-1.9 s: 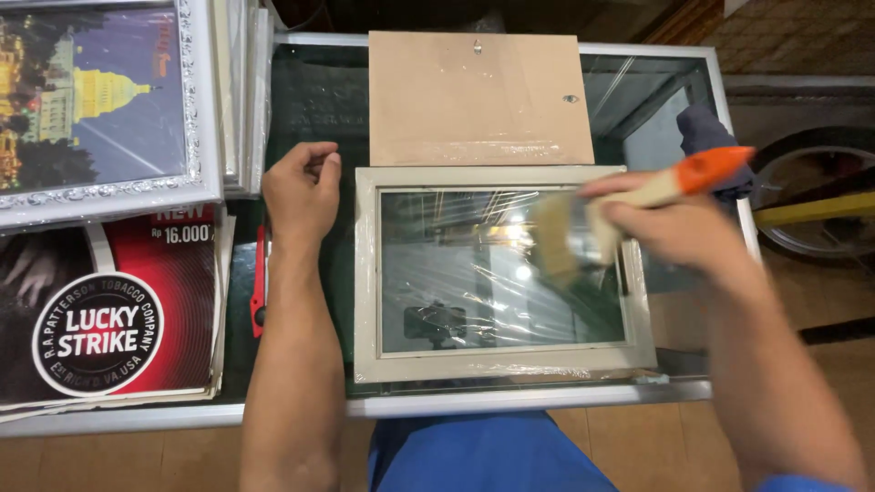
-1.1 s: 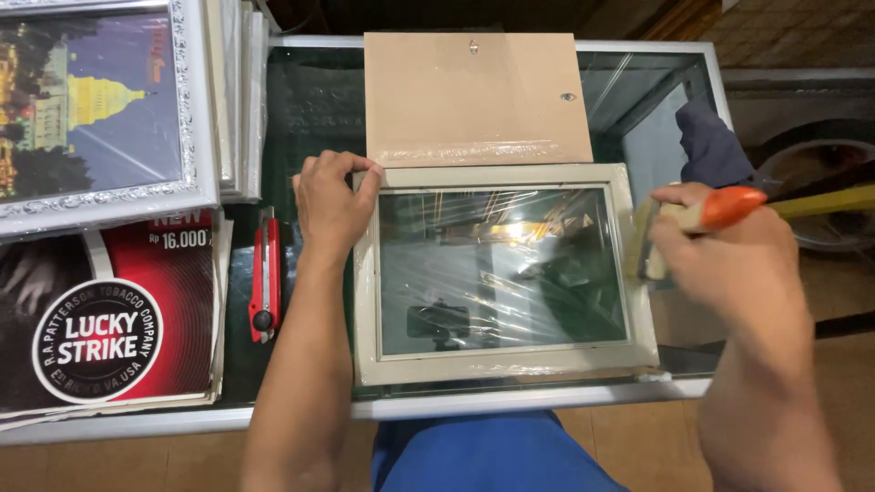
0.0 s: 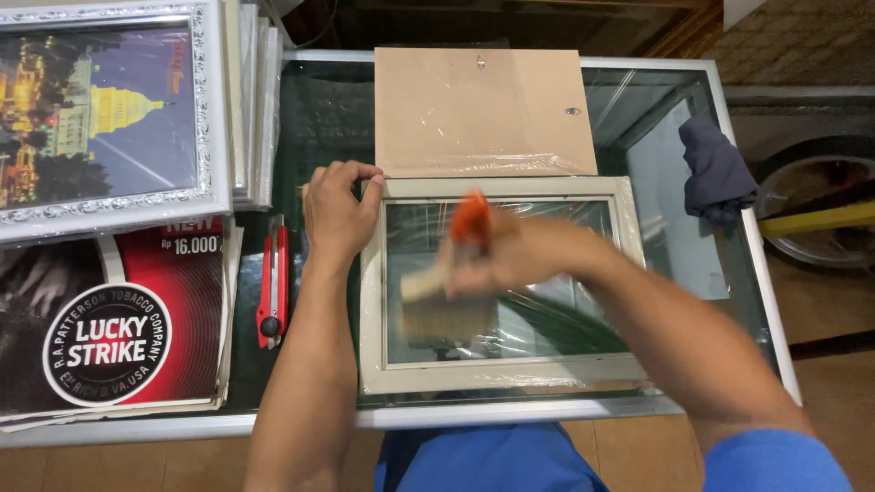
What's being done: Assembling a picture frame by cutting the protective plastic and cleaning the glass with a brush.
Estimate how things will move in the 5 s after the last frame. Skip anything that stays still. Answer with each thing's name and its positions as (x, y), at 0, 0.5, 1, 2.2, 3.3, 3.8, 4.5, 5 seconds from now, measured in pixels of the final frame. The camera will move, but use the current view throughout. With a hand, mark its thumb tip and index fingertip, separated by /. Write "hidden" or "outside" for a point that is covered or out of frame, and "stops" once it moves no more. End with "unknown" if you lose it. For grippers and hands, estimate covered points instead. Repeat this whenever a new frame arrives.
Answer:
paintbrush with orange-tipped handle: (457, 271) (465, 271) (503, 308) (575, 366) (620, 231) (636, 307) (629, 217) (658, 249)
left hand: (380, 183)/(379, 180) (390, 187)/(380, 175) (390, 184)/(378, 176) (394, 190)/(378, 185) (404, 201)/(383, 190) (391, 191)/(379, 186) (373, 181)/(374, 174) (373, 181)/(369, 176)
right hand: (448, 289)/(465, 274) (474, 274)/(480, 272) (500, 319)/(519, 321) (575, 383)/(553, 389) (626, 255)/(613, 243) (615, 338)/(585, 310) (612, 210)/(605, 188) (651, 248)/(648, 230)

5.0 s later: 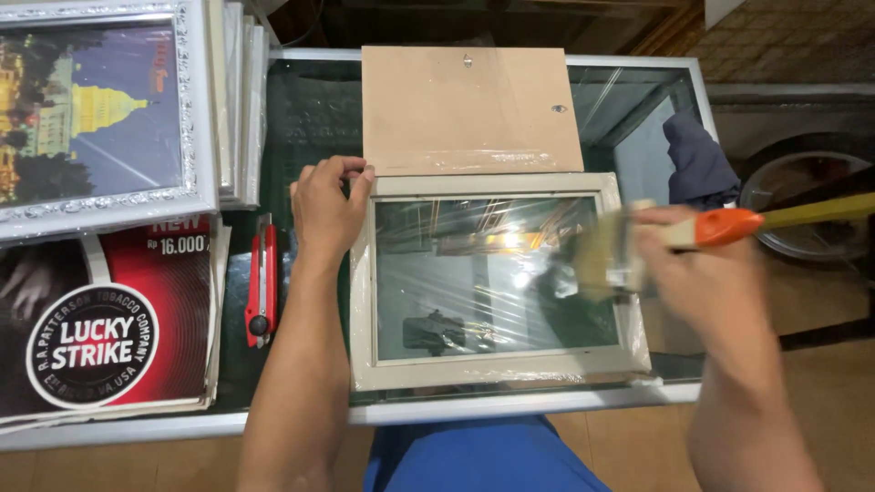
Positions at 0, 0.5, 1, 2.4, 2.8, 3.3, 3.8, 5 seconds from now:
paintbrush with orange-tipped handle: (654, 241) (558, 291) (445, 307) (465, 223) (554, 208) (683, 199) (445, 347) (565, 334)
left hand: (367, 176)/(363, 170) (369, 175)/(363, 170) (369, 177)/(363, 169) (366, 174)/(358, 171) (364, 173)/(356, 179) (363, 176)/(358, 186) (372, 178)/(359, 183) (395, 195)/(357, 179)
right hand: (647, 239)/(643, 222) (546, 294)/(530, 271) (432, 313)/(417, 283) (446, 225)/(438, 198) (539, 211)/(536, 177) (677, 202)/(680, 189) (430, 362)/(420, 344) (564, 359)/(526, 347)

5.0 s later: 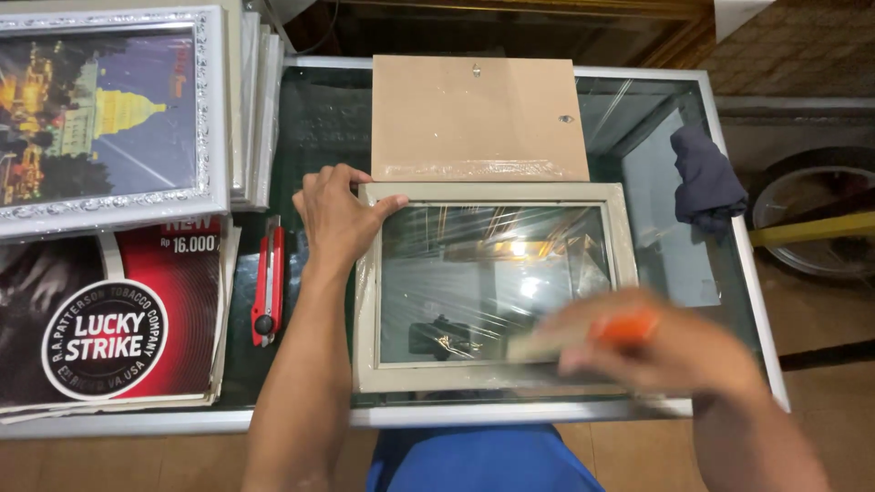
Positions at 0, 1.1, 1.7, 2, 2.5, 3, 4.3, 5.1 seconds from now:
paintbrush with orange-tipped handle: (567, 340) (621, 335) (499, 254) (465, 398) (410, 428) (492, 221) (460, 295) (571, 323)
left hand: (405, 202)/(368, 186) (407, 203)/(371, 186) (406, 206)/(377, 184) (406, 204)/(379, 185) (374, 184)/(363, 171) (382, 181)/(375, 179) (391, 186)/(374, 186) (388, 189)/(371, 189)
right hand: (566, 365)/(529, 352) (628, 355)/(600, 340) (514, 275)/(500, 262) (468, 431)/(458, 414) (416, 453)/(395, 430) (481, 224)/(470, 208) (451, 302)/(434, 284) (551, 326)/(544, 312)

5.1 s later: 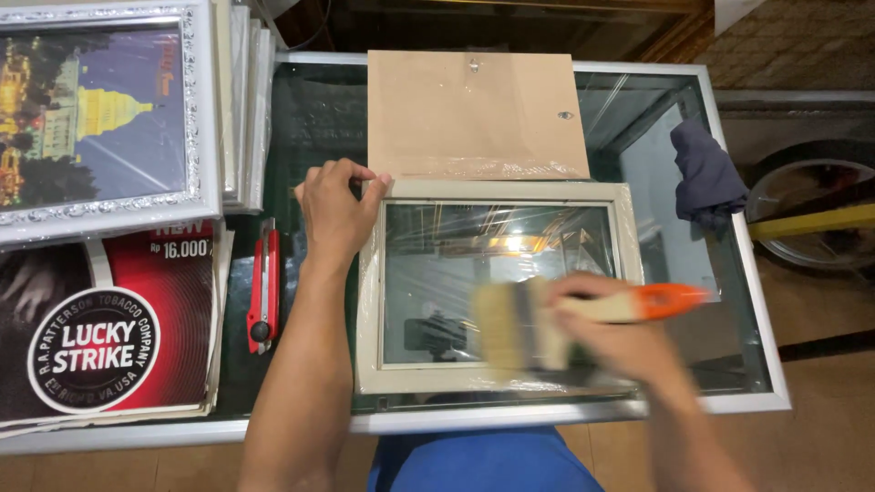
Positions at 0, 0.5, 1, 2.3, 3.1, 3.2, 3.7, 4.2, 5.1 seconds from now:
paintbrush with orange-tipped handle: (574, 317) (575, 340) (572, 318) (458, 273) (482, 358) (475, 450) (451, 429) (451, 419) (483, 309)
left hand: (388, 185)/(371, 185) (383, 183)/(371, 185) (381, 184)/(370, 188) (374, 179)/(363, 174) (370, 180)/(367, 180) (369, 181)/(364, 180) (370, 182)/(367, 181) (370, 181)/(367, 181) (381, 182)/(370, 181)
right hand: (554, 320)/(546, 306) (573, 368)/(550, 358) (586, 337)/(564, 326) (457, 305)/(447, 292) (472, 366)/(429, 324) (529, 438)/(469, 449) (511, 458)/(471, 457) (520, 467)/(506, 458) (495, 363)/(469, 316)

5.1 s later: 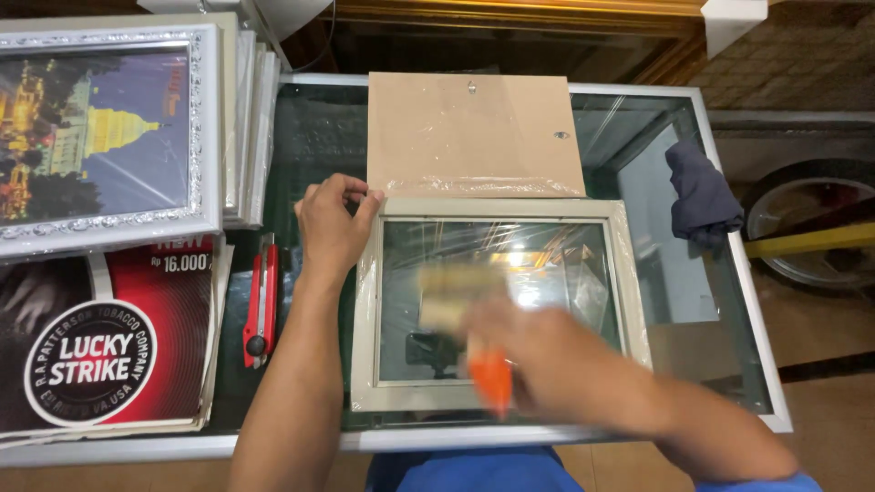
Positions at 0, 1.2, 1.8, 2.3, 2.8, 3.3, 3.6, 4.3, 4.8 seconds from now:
paintbrush with orange-tipped handle: (472, 325) (647, 315) (634, 345) (546, 216) (379, 218) (589, 245) (484, 256) (582, 299) (425, 306)
left hand: (377, 198)/(366, 197) (375, 196)/(364, 196) (568, 356)/(564, 239) (568, 219)/(569, 192) (394, 224)/(395, 215) (610, 245)/(617, 225) (500, 263)/(507, 245) (597, 312)/(606, 290) (470, 314)/(478, 295)
right hand: (483, 380)/(457, 332) (701, 357)/(676, 352) (674, 361)/(649, 337) (686, 204)/(626, 169) (647, 205)/(623, 171) (690, 205)/(635, 166) (659, 209)/(625, 170) (656, 205)/(625, 170) (650, 208)/(620, 173)

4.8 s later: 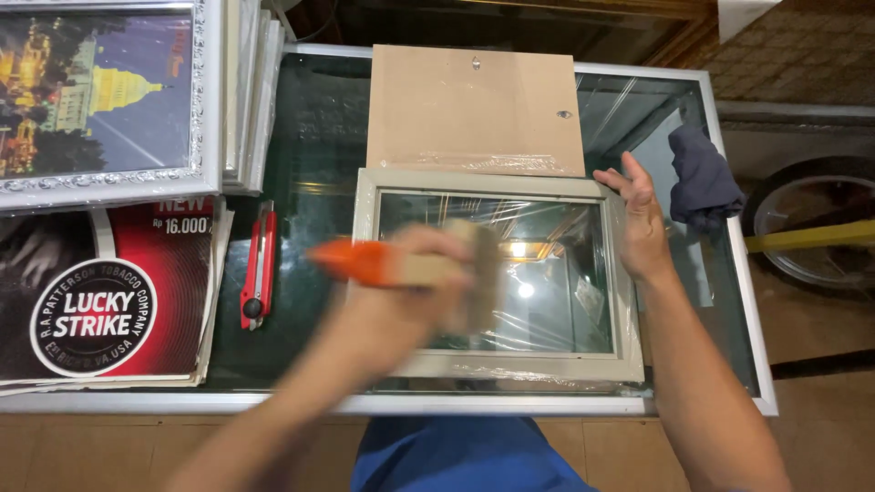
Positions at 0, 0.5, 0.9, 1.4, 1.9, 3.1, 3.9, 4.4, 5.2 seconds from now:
paintbrush with orange-tipped handle: (417, 271) (412, 294) (409, 255) (493, 262) (542, 264) (609, 115) (576, 290) (533, 298) (463, 97)
left hand: (461, 282)/(471, 263) (420, 310)/(436, 286) (411, 272)/(432, 261) (505, 274)/(509, 265) (543, 298)/(538, 280) (604, 134)/(622, 130) (571, 325)/(577, 303) (527, 336)/(543, 312) (455, 116)/(478, 97)
right hand: (652, 190)/(624, 156) (646, 186)/(628, 157) (639, 187)/(629, 157) (637, 190)/(628, 158) (635, 189)/(627, 159) (675, 181)/(633, 149) (634, 188)/(616, 154) (626, 191)/(606, 165) (627, 192)/(612, 168)

